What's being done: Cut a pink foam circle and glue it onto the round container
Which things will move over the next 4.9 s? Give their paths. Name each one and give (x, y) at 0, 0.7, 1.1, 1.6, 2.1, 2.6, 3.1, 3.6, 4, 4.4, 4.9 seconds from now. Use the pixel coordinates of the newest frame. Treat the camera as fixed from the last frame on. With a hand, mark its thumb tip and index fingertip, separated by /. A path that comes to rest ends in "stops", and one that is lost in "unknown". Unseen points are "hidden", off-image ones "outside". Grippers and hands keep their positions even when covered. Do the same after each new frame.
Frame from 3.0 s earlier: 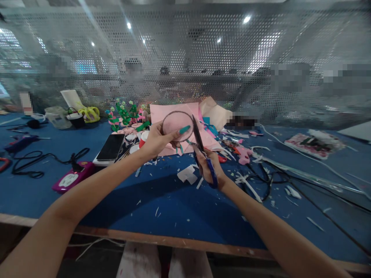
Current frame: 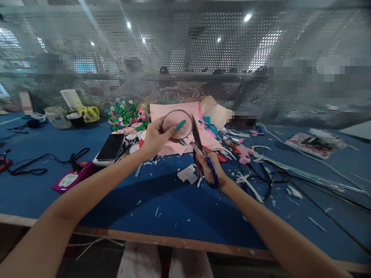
right hand: (195, 150)/(191, 160) (193, 149)/(197, 160) (193, 149)/(199, 161) (193, 151)/(189, 159) (193, 149)/(197, 161) (191, 150)/(197, 161) (191, 152)/(187, 157) (194, 151)/(194, 161) stops

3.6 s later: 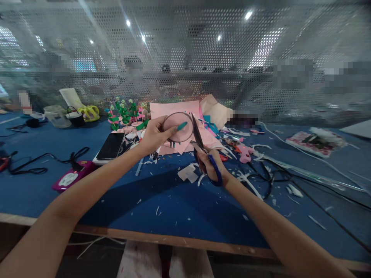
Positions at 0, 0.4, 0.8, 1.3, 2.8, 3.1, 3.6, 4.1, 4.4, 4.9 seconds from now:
left hand: (184, 128)/(176, 127) (183, 127)/(176, 127) (184, 128)/(176, 126) (182, 126)/(175, 125) (183, 127)/(169, 131) (183, 125)/(171, 130) stops
right hand: (195, 150)/(194, 160) (192, 151)/(192, 157) (192, 150)/(193, 157) (192, 149)/(193, 157) (192, 151)/(189, 154) (192, 151)/(188, 153) (193, 152)/(187, 150) (192, 151)/(188, 154) (192, 150)/(191, 157) (192, 150)/(194, 159)

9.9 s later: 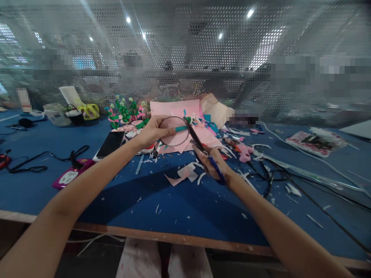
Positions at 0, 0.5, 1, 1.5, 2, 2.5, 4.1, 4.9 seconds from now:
left hand: (181, 132)/(179, 121) (181, 132)/(180, 121) (180, 132)/(178, 120) (180, 131)/(179, 122) (180, 132)/(178, 121) (179, 131)/(178, 120) (178, 127)/(176, 116) (176, 145)/(176, 139)
right hand: (190, 153)/(194, 160) (190, 154)/(196, 160) (189, 154)/(194, 160) (192, 154)/(198, 159) (191, 155)/(194, 161) (190, 155)/(199, 162) (196, 147)/(197, 159) (199, 144)/(205, 151)

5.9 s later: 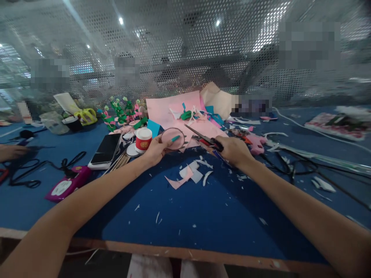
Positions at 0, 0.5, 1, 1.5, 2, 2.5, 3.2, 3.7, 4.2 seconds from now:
left hand: (176, 141)/(173, 134) (178, 144)/(176, 138) (178, 144)/(176, 139) (178, 145)/(177, 139) (179, 145)/(177, 140) (180, 145)/(177, 140) (183, 145)/(180, 142) (181, 145)/(178, 142) (180, 144)/(178, 140)

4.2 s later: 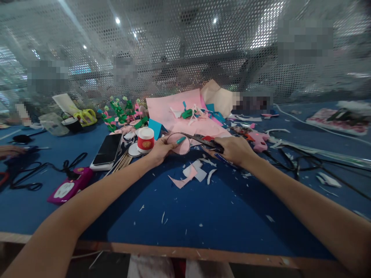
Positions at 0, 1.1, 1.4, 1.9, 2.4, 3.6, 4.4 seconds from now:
blue-handled scissors: (210, 144) (210, 144) (210, 144) (210, 144) hidden (211, 144) (222, 147)

